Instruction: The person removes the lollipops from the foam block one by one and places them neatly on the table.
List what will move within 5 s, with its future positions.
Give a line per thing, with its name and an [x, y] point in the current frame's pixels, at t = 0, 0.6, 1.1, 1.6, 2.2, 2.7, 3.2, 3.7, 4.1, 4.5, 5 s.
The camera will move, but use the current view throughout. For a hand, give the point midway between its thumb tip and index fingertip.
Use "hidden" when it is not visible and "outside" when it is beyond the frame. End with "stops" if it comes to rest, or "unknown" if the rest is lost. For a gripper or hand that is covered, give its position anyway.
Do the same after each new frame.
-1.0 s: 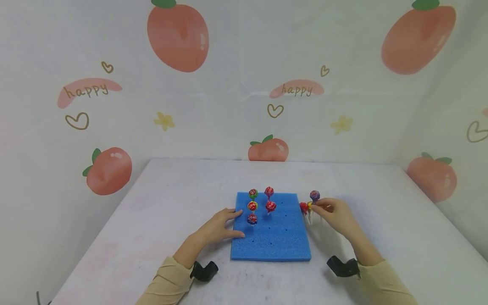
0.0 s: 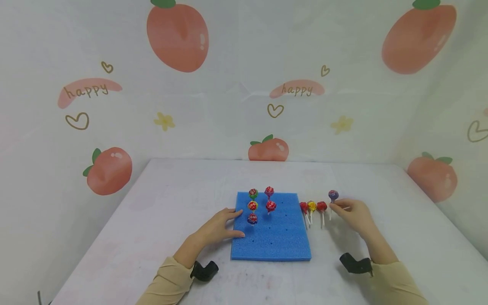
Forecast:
purple lollipop: [333, 196] [336, 199] [335, 203] [333, 205] stops
right hand: [330, 207] [335, 211] [335, 214] [334, 216] [334, 218] [334, 218] [333, 218] [336, 216] [329, 212] [315, 209] [291, 212]

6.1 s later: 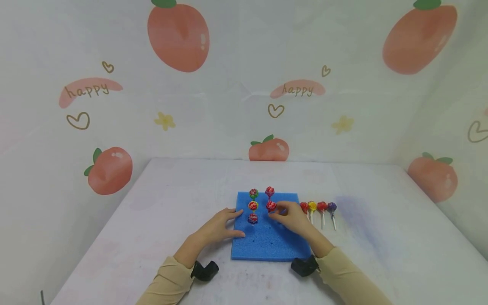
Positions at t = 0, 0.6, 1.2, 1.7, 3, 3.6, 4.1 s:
red lollipop: [271, 207] [272, 206] [273, 202] [275, 202] [299, 199] [305, 198] [314, 195]
right hand: [268, 215] [268, 212] [269, 209] [271, 209] [294, 206] [301, 205] [311, 203]

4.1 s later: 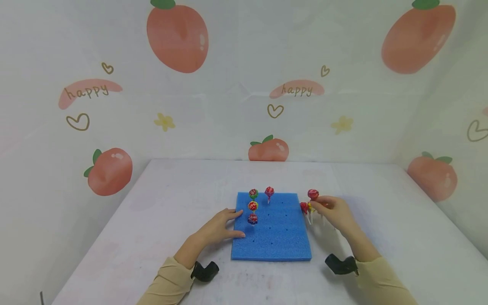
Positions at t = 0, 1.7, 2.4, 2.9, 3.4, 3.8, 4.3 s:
red lollipop: [313, 195] [340, 195] [345, 202] [345, 204] [342, 206] stops
right hand: [311, 203] [340, 203] [346, 210] [346, 214] stops

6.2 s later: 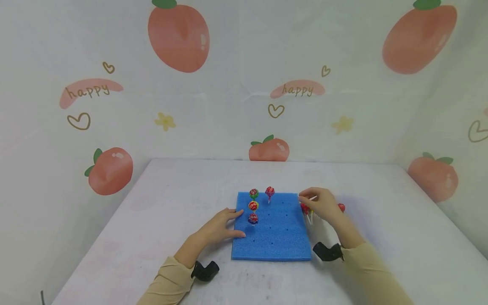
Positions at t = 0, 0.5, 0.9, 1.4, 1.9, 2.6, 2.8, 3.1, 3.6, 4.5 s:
pink lollipop: [270, 192] [270, 192] [270, 192] [269, 193] [267, 192] [271, 189] [273, 190] [277, 191] [286, 191] [300, 190]
right hand: [298, 199] [278, 199] [271, 199] [267, 199] [266, 198] [269, 196] [271, 197] [275, 197] [283, 197] [298, 197]

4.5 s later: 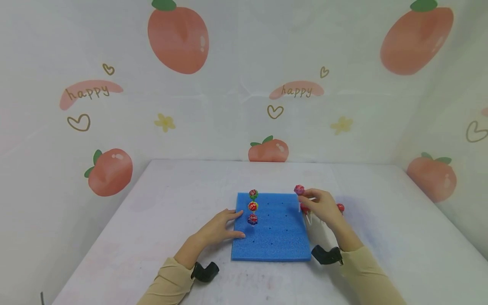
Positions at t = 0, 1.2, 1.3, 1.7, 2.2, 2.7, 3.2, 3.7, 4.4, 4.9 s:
pink lollipop: [300, 191] [323, 192] [324, 192] [333, 194] [344, 197] [349, 200] [351, 204] [350, 206] stops
right hand: [298, 197] [322, 199] [324, 199] [333, 201] [345, 204] [351, 207] [354, 210] [353, 213] stops

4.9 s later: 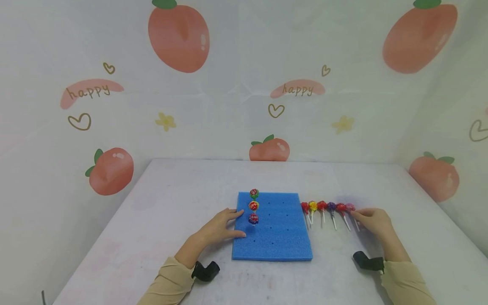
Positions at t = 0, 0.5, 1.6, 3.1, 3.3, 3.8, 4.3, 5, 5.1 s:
dark blue and red lollipop: [253, 219] [253, 219] [253, 219] [253, 219] [254, 219] [254, 218] [255, 215] [263, 211] [264, 210]
right hand: [354, 215] [355, 214] [316, 207] [251, 226] [250, 226] [248, 224] [250, 221] [258, 217] [259, 216]

